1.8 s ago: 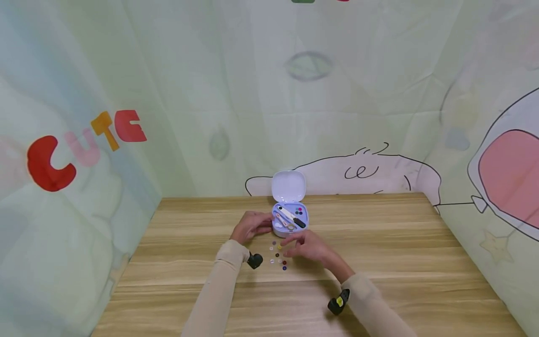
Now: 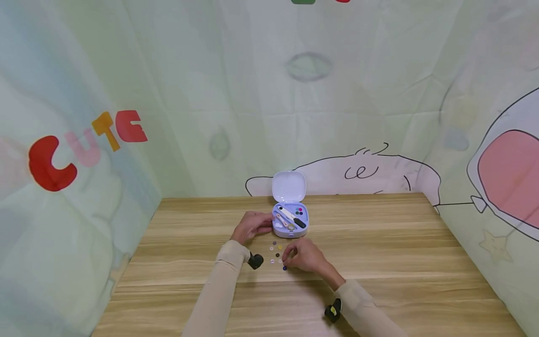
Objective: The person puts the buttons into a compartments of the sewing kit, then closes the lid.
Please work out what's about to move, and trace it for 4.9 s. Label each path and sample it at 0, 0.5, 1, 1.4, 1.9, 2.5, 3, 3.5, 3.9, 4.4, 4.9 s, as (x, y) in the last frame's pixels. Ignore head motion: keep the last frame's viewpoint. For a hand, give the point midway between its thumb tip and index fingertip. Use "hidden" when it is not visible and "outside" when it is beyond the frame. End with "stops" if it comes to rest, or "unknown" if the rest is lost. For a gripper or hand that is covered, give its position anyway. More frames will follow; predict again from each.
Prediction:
dark red button: (285, 263) (285, 263) (284, 263) (284, 263) (284, 263) (287, 250) (291, 232) (297, 216) (300, 207) stops
right hand: (274, 261) (275, 261) (275, 262) (275, 262) (275, 261) (278, 248) (281, 230) (287, 213) (290, 204) stops

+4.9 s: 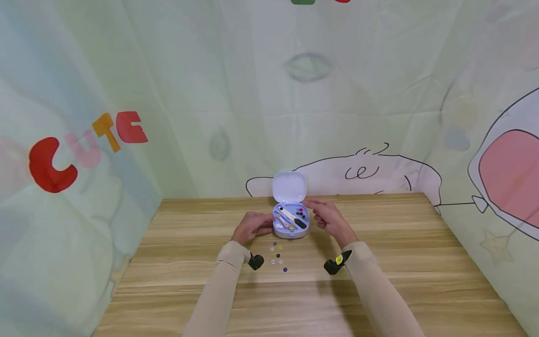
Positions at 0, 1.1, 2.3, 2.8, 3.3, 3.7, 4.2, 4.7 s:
dark blue button: (286, 270) (286, 270) (286, 270) (286, 270) (285, 272) (285, 273) (285, 273) (292, 256)
right hand: (293, 202) (284, 223) (273, 267) (274, 271) (275, 273) (276, 273) (276, 273) (282, 253)

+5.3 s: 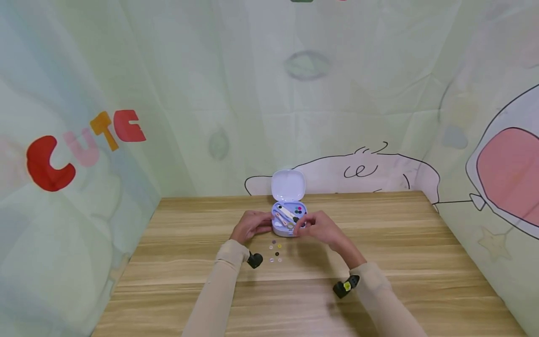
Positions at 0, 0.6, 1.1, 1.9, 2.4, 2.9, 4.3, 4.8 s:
dark blue button: (296, 234) (298, 215) (302, 209) stops
right hand: (285, 230) (288, 213) (292, 205) (292, 199) (292, 198) (288, 205) (269, 251) (269, 258)

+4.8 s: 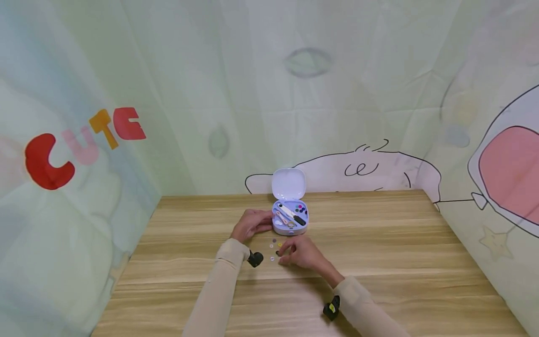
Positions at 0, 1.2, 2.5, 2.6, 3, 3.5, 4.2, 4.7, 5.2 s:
pale translucent button: (280, 258) (280, 259) (288, 237) (291, 234) (296, 218) (299, 201) (300, 199) hidden hidden
right hand: (269, 256) (272, 261) (280, 234) (281, 230) (287, 215) (290, 199) (291, 194) (291, 194) (281, 205)

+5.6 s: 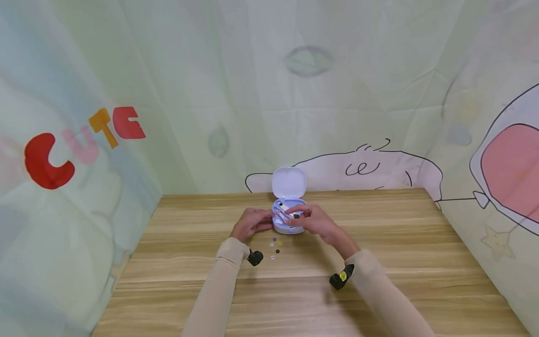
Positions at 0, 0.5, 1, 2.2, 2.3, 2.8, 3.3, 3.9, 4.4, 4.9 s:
white button: (273, 257) (273, 257) (273, 257) (273, 257) (273, 257) (272, 259) (272, 259) (272, 260) (274, 250) (286, 223)
right hand: (277, 217) (274, 230) (267, 244) (262, 256) (262, 256) (262, 256) (263, 257) (263, 258) (267, 245) (276, 221)

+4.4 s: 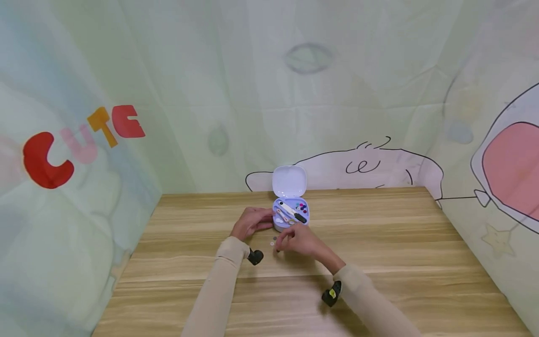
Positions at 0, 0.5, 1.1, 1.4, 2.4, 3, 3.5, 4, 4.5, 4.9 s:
white button: (275, 249) (287, 223) (294, 202) (296, 199) hidden hidden hidden hidden hidden hidden
right hand: (268, 245) (277, 221) (284, 200) (286, 196) (285, 194) (286, 199) (279, 216) (271, 235) (268, 248) (267, 250)

